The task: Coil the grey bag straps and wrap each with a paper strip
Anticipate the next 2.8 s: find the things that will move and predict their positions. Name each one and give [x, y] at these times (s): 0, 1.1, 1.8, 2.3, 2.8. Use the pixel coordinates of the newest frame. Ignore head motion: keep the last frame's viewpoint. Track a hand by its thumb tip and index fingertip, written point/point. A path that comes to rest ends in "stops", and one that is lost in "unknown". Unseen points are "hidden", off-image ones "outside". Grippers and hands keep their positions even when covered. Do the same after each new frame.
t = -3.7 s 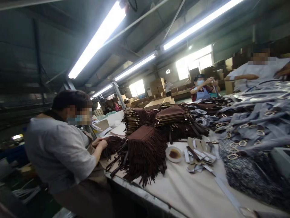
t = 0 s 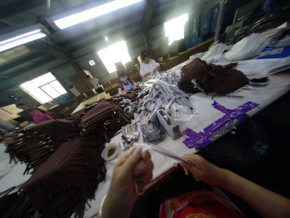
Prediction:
grey plastic-sleeved bag strap with gold clasps: [162, 152] [156, 135] [185, 155] [183, 178] [179, 176]
right hand: [184, 163]/[187, 172] [287, 152]/outside [257, 187]/[255, 187] [191, 178]/[186, 182] [179, 164]/[189, 177]

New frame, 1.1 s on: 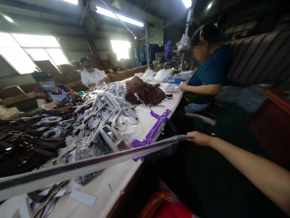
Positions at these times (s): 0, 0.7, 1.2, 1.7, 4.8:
grey plastic-sleeved bag strap with gold clasps: [100, 162] [134, 173] outside outside [92, 208]
right hand: [185, 140]/[189, 142] [179, 174]/[178, 174] outside [113, 207]/[128, 215] unknown

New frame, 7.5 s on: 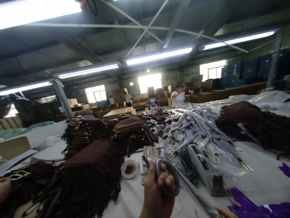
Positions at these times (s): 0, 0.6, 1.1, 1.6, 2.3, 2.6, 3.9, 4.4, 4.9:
grey plastic-sleeved bag strap with gold clasps: [170, 174] [161, 175] [200, 208] outside outside outside hidden hidden hidden
white paper strip with brown back: [181, 186] [181, 186] [181, 186] [181, 186] [181, 186] [181, 186] [186, 191] [185, 191] [190, 182]
left hand: [152, 160]/[163, 166] [148, 160]/[157, 162] outside [198, 214]/outside outside outside unknown

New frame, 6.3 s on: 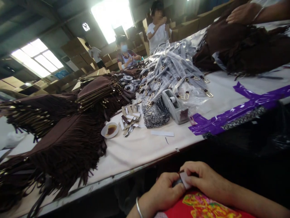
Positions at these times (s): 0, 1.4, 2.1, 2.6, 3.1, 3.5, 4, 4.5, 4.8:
grey plastic-sleeved bag strap with gold clasps: [180, 181] [171, 178] [178, 173] [177, 169] [176, 166] [175, 162] [176, 161] [178, 157] [181, 168]
white paper strip with brown back: [185, 180] [165, 175] [173, 178] [173, 174] [173, 169] [172, 165] [174, 163] [175, 161] [178, 161]
piece of clear tape: hidden hidden hidden [177, 106] [175, 150] hidden hidden hidden hidden
left hand: [192, 185]/[187, 191] [176, 178]/[173, 187] [178, 179]/[174, 180] unknown
right hand: [187, 178]/[189, 183] [177, 180]/[177, 182] unknown

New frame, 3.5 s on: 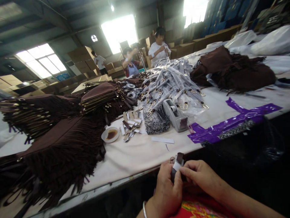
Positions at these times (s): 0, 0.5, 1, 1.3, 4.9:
grey plastic-sleeved bag strap with gold clasps: [177, 168] [178, 166] [179, 163] [183, 173] hidden
left hand: [177, 172]/[180, 173] [178, 170]/[181, 171] [176, 166]/[179, 174] [177, 165]/[177, 176] [175, 95]/[191, 100]
right hand: [177, 169]/[187, 179] [179, 171]/[185, 179] [178, 171]/[178, 178] [186, 166]/[188, 172] [208, 145]/[204, 153]

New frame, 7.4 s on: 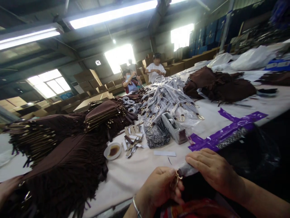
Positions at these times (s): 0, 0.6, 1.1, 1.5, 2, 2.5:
grey plastic-sleeved bag strap with gold clasps: [187, 170] [191, 167] [188, 169] [192, 166] [210, 187] [179, 162]
left hand: [176, 171]/[184, 181] [171, 162]/[178, 166] [169, 151]/[171, 150] [192, 173]/[199, 160] [213, 199]/[217, 215] [164, 148]/[169, 153]
right hand: [199, 162]/[187, 162] [192, 176]/[188, 159] [195, 183]/[197, 194] [200, 180]/[203, 197] [207, 175]/[216, 184] [196, 191]/[202, 206]

